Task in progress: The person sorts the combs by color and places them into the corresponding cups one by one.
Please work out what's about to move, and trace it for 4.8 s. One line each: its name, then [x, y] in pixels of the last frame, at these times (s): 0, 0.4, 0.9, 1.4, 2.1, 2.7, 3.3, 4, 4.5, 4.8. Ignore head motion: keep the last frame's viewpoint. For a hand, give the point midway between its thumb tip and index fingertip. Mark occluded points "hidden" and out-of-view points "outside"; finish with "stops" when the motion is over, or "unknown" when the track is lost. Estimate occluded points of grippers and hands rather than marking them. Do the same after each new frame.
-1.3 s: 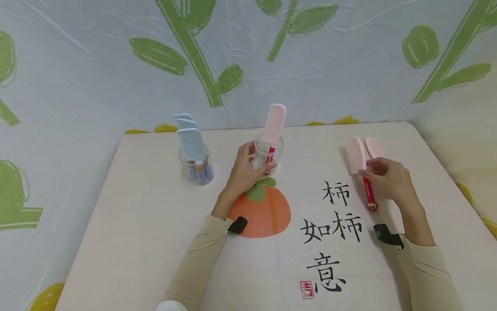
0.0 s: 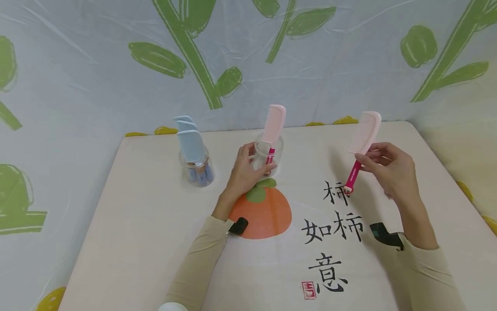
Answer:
pink comb with magenta handle: [361, 152] [353, 143] [342, 136] [333, 130] [317, 121] [308, 110] [299, 106] [278, 122] [274, 126] [272, 127]
right hand: [372, 152] [362, 144] [351, 138] [341, 134] [326, 124] [316, 113] [306, 110] [289, 123] [284, 128] [282, 130]

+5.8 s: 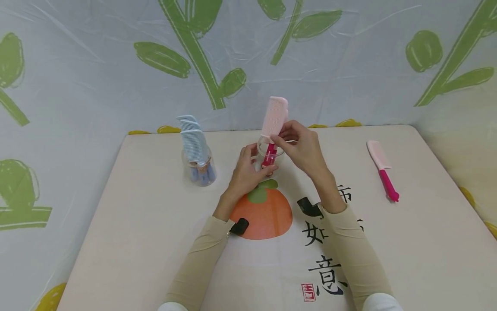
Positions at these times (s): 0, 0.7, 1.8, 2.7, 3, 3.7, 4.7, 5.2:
right hand: [284, 136] [277, 139] [300, 124] [325, 125] [337, 129] [359, 141] [377, 158] [383, 166]

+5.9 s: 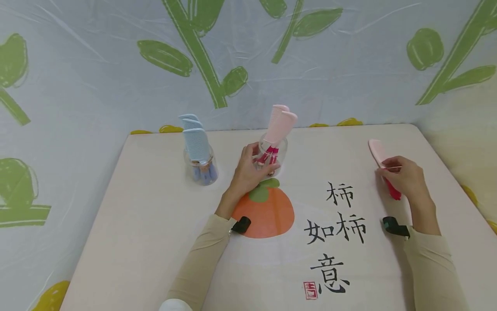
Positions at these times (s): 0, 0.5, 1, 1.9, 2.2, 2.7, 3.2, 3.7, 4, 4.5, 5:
pink comb with magenta handle: [383, 167] [382, 167] [380, 163] [370, 156] [364, 153] [358, 149] [348, 142] [336, 139] [332, 138] [330, 133] [333, 122]
right hand: [391, 167] [391, 167] [390, 162] [380, 155] [376, 153] [370, 150] [359, 146] [346, 146] [342, 145] [338, 139] [336, 129]

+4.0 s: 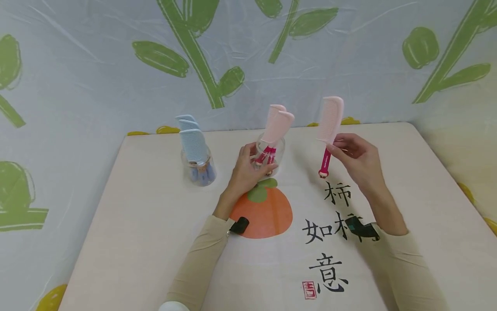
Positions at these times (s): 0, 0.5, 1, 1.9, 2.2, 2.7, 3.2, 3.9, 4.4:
pink comb with magenta handle: [328, 137] [326, 133] [328, 122] [305, 120] [294, 125] [282, 132] [279, 134] stops
right hand: [339, 144] [335, 138] [333, 128] [311, 123] [302, 129] [292, 139] [289, 140] stops

